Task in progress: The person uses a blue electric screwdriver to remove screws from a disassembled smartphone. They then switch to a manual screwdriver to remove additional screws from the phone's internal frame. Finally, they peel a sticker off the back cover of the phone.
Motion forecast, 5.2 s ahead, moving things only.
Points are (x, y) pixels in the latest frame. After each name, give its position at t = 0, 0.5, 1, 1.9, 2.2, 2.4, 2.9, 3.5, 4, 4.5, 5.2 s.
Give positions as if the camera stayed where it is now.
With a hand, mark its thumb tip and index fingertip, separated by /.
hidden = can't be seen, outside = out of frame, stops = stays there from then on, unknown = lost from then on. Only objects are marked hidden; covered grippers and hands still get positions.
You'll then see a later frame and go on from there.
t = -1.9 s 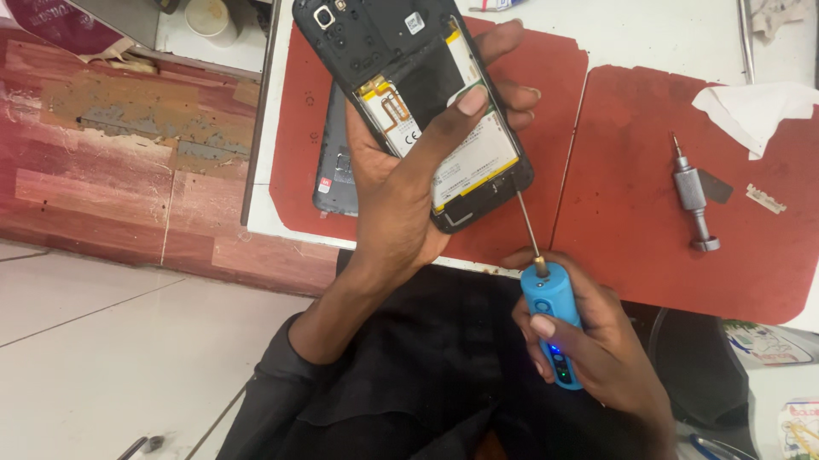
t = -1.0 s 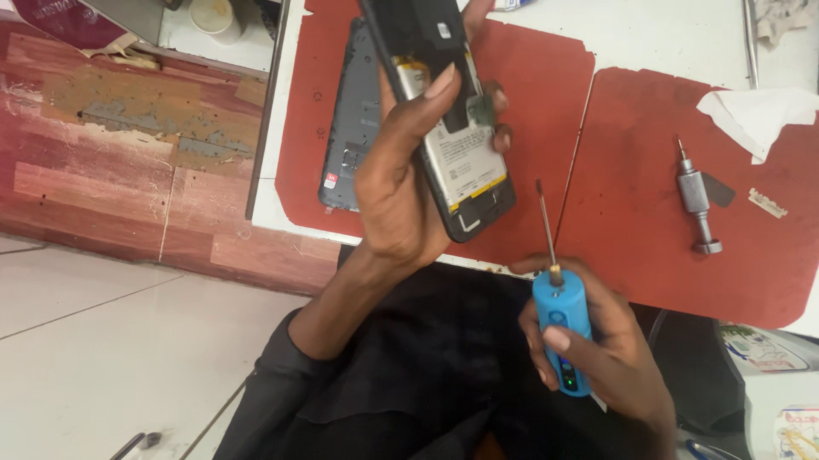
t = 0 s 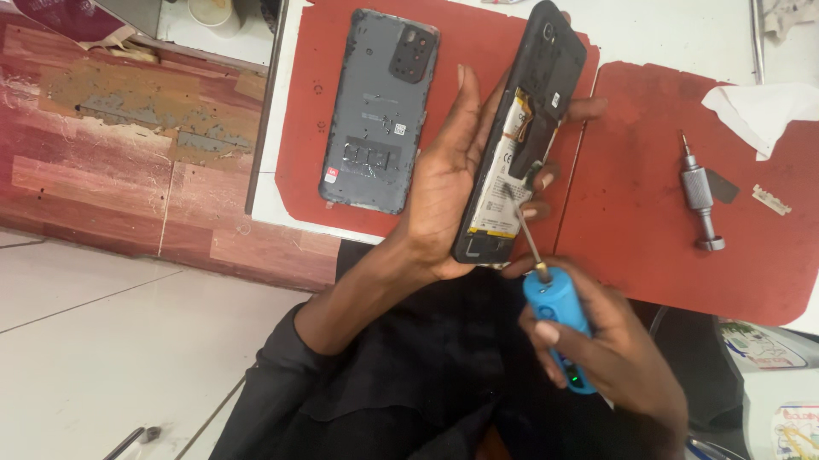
black smartphone with exposed battery: (520, 134) (540, 158) (538, 172) (536, 176) (533, 185) (532, 186) (531, 195) (522, 168) (496, 110) (480, 102) (487, 140)
blue electric screwdriver: (559, 322) (536, 335) (556, 324) (561, 311) (571, 303) (571, 302) (573, 303) (575, 315) (538, 359) (538, 358) (528, 337)
left hand: (456, 83)/(554, 73) (451, 91)/(584, 97) (457, 99)/(586, 109) (453, 105)/(583, 116) (450, 110)/(581, 128) (454, 111)/(582, 130) (468, 116)/(587, 144) (460, 109)/(570, 102) (394, 71)/(497, 10) (362, 88)/outside (389, 144)/(453, 35)
right hand: (533, 325)/(514, 275) (513, 358)/(483, 304) (526, 328)/(505, 284) (533, 315)/(514, 278) (549, 302)/(531, 274) (548, 305)/(533, 276) (547, 301)/(532, 280) (550, 320)/(531, 288) (518, 364)/(487, 322) (513, 361)/(489, 327) (508, 343)/(484, 319)

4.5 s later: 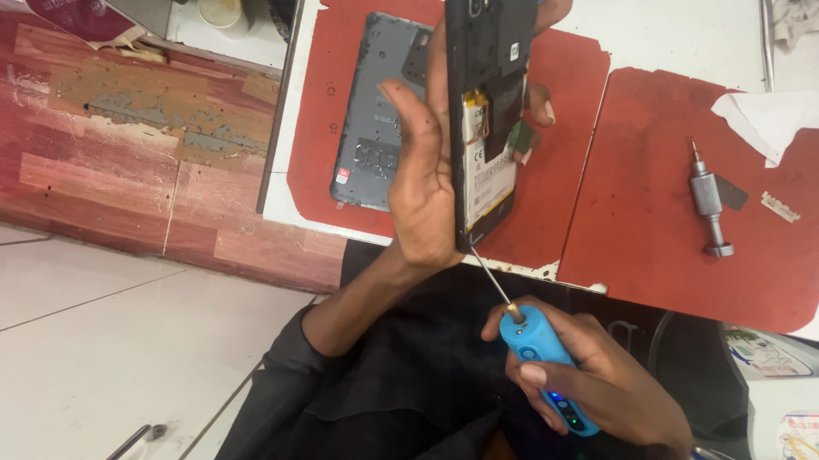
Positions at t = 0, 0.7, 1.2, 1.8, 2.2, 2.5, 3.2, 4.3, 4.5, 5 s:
black smartphone with exposed battery: (491, 109) (499, 145) (495, 151) (497, 158) (503, 158) (508, 160) (513, 165) (507, 171) (508, 169) (501, 168)
blue electric screwdriver: (544, 362) (534, 341) (520, 343) (517, 343) (531, 343) (533, 344) (532, 337) (544, 336) (542, 335) (553, 340)
left hand: (377, 94)/(470, 8) (403, 148)/(467, 43) (416, 146)/(465, 53) (411, 162)/(462, 48) (410, 148)/(480, 65) (419, 147)/(490, 62) (448, 154)/(507, 78) (438, 151)/(499, 88) (441, 154)/(498, 93) (434, 148)/(489, 87)
right hand: (519, 365)/(495, 330) (514, 347)/(490, 322) (504, 345)/(479, 321) (497, 347)/(476, 324) (510, 345)/(488, 326) (515, 348)/(489, 327) (500, 338)/(488, 316) (512, 340)/(502, 306) (511, 337)/(502, 305) (523, 350)/(504, 313)

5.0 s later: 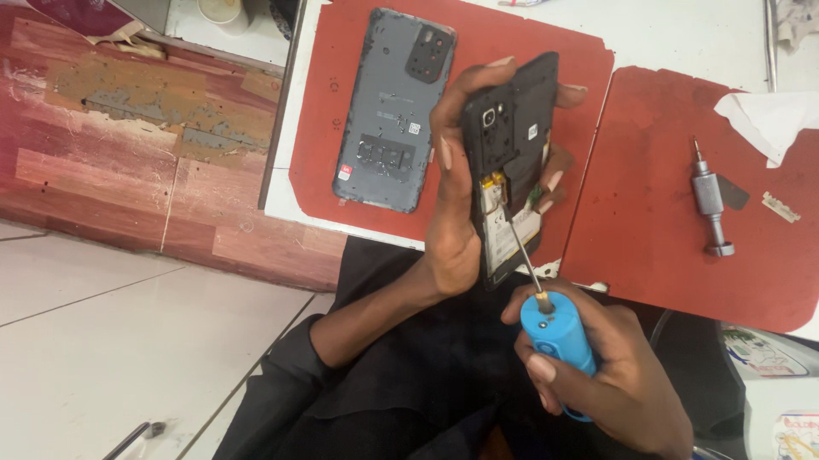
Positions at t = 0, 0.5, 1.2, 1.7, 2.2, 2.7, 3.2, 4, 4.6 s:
black smartphone with exposed battery: (511, 171) (517, 172) (520, 180) (523, 186) (526, 189) (527, 188) (555, 210) (553, 215) (545, 208)
blue electric screwdriver: (559, 345) (543, 330) (536, 340) (543, 347) (537, 345) (558, 317) (682, 242) (667, 211) (736, 223)
left hand: (443, 151)/(499, 89) (447, 155)/(503, 94) (447, 166)/(516, 113) (450, 175)/(525, 139) (459, 175)/(530, 129) (447, 155)/(535, 82) (520, 132)/(612, 102) (540, 131)/(611, 120) (517, 126)/(602, 97)
right hand: (528, 354)/(509, 317) (508, 332)/(497, 294) (506, 341)/(494, 318) (521, 351)/(501, 326) (514, 346)/(495, 322) (532, 326)/(513, 289) (641, 252)/(688, 191) (634, 226)/(663, 176) (676, 219)/(720, 191)

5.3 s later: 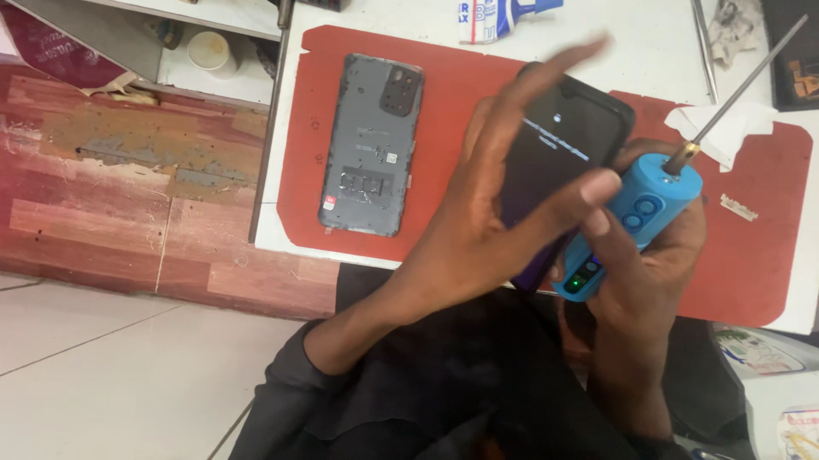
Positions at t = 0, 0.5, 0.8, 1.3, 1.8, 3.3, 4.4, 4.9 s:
black smartphone with exposed battery: (558, 172) (561, 165) (538, 151) (495, 146) (509, 161) (486, 158) stops
blue electric screwdriver: (636, 217) (639, 211) (660, 224) (778, 180) (763, 161) hidden (713, 131) (713, 131)
silver manual screwdriver: (650, 197) (650, 197) (650, 197) (650, 197) (650, 197) (574, 120) (400, 95) (371, 87)
left hand: (590, 213)/(538, 72) (586, 243)/(514, 82) (577, 222)/(499, 61) (546, 151)/(464, 34) (539, 145)/(535, 82) (512, 424)/(529, 418) (473, 399)/(473, 375) (284, 121)/(255, 109)
right hand: (590, 204)/(616, 178) (594, 208)/(633, 189) (676, 200)/(665, 160) (731, 190)/(770, 174) (718, 172)/(771, 125) (595, 142)/(611, 97) (470, 102)/(442, 98) (436, 110)/(414, 87)

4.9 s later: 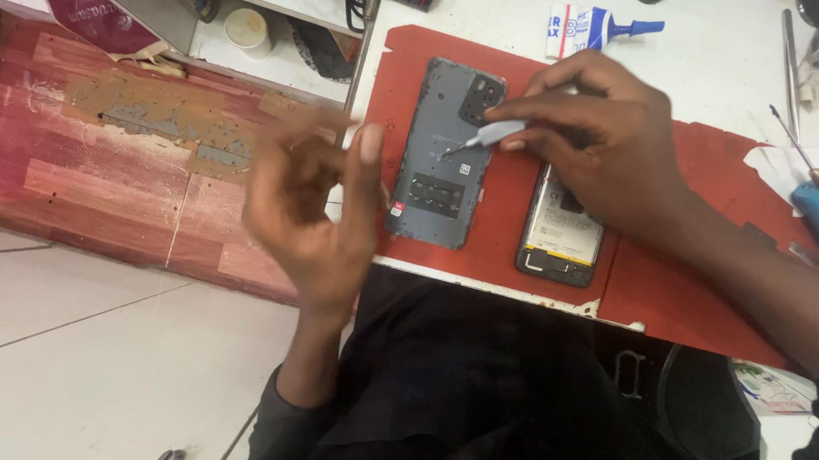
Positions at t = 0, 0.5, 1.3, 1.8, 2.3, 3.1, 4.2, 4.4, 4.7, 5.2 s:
silver manual screwdriver: (505, 129) (505, 118) (555, 144) (636, 119) (574, 147) (572, 151) (585, 143) (583, 145) (608, 136) (719, 94)
left hand: (380, 142)/(349, 125) (385, 123)/(383, 112) (506, 174)/(494, 154) (500, 176)/(493, 161) (503, 186)/(499, 166) (501, 189)/(496, 173) (491, 189)/(496, 168) (490, 192)/(496, 168) (495, 187)/(493, 166) (526, 209)/(545, 194)
right hand: (511, 137)/(497, 111) (524, 110)/(497, 98) (564, 150)/(555, 123) (664, 113)/(645, 112) (584, 152)/(610, 100) (586, 156)/(606, 97) (595, 149)/(618, 73) (596, 145)/(621, 75) (616, 133)/(654, 57) (719, 101)/(777, 55)

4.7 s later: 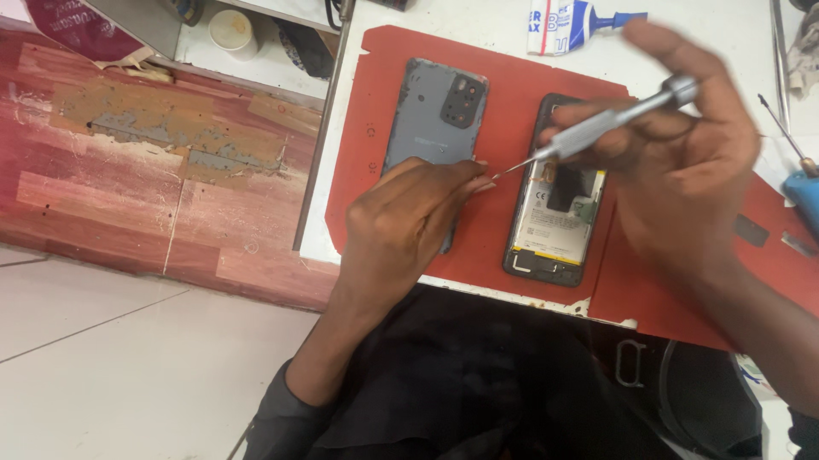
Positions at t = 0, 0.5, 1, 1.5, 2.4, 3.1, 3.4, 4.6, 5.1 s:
silver manual screwdriver: (594, 128) (713, 78) (696, 85) (691, 85) (696, 89) (693, 104) (694, 91) (677, 166) (715, 146)
left hand: (479, 185)/(475, 164) (509, 207)/(528, 191) (577, 237)/(617, 209) (580, 243)/(608, 220) (581, 244)/(610, 222) (579, 246)/(610, 221) (578, 243)/(607, 220) (569, 204)/(572, 181) (569, 204)/(572, 178)
right hand: (599, 125)/(636, 44) (709, 86)/(768, 35) (692, 92)/(759, 33) (689, 100)/(768, 35) (689, 110)/(786, 42) (679, 116)/(726, 71) (682, 106)/(726, 55) (679, 161)/(783, 102) (716, 147)/outside

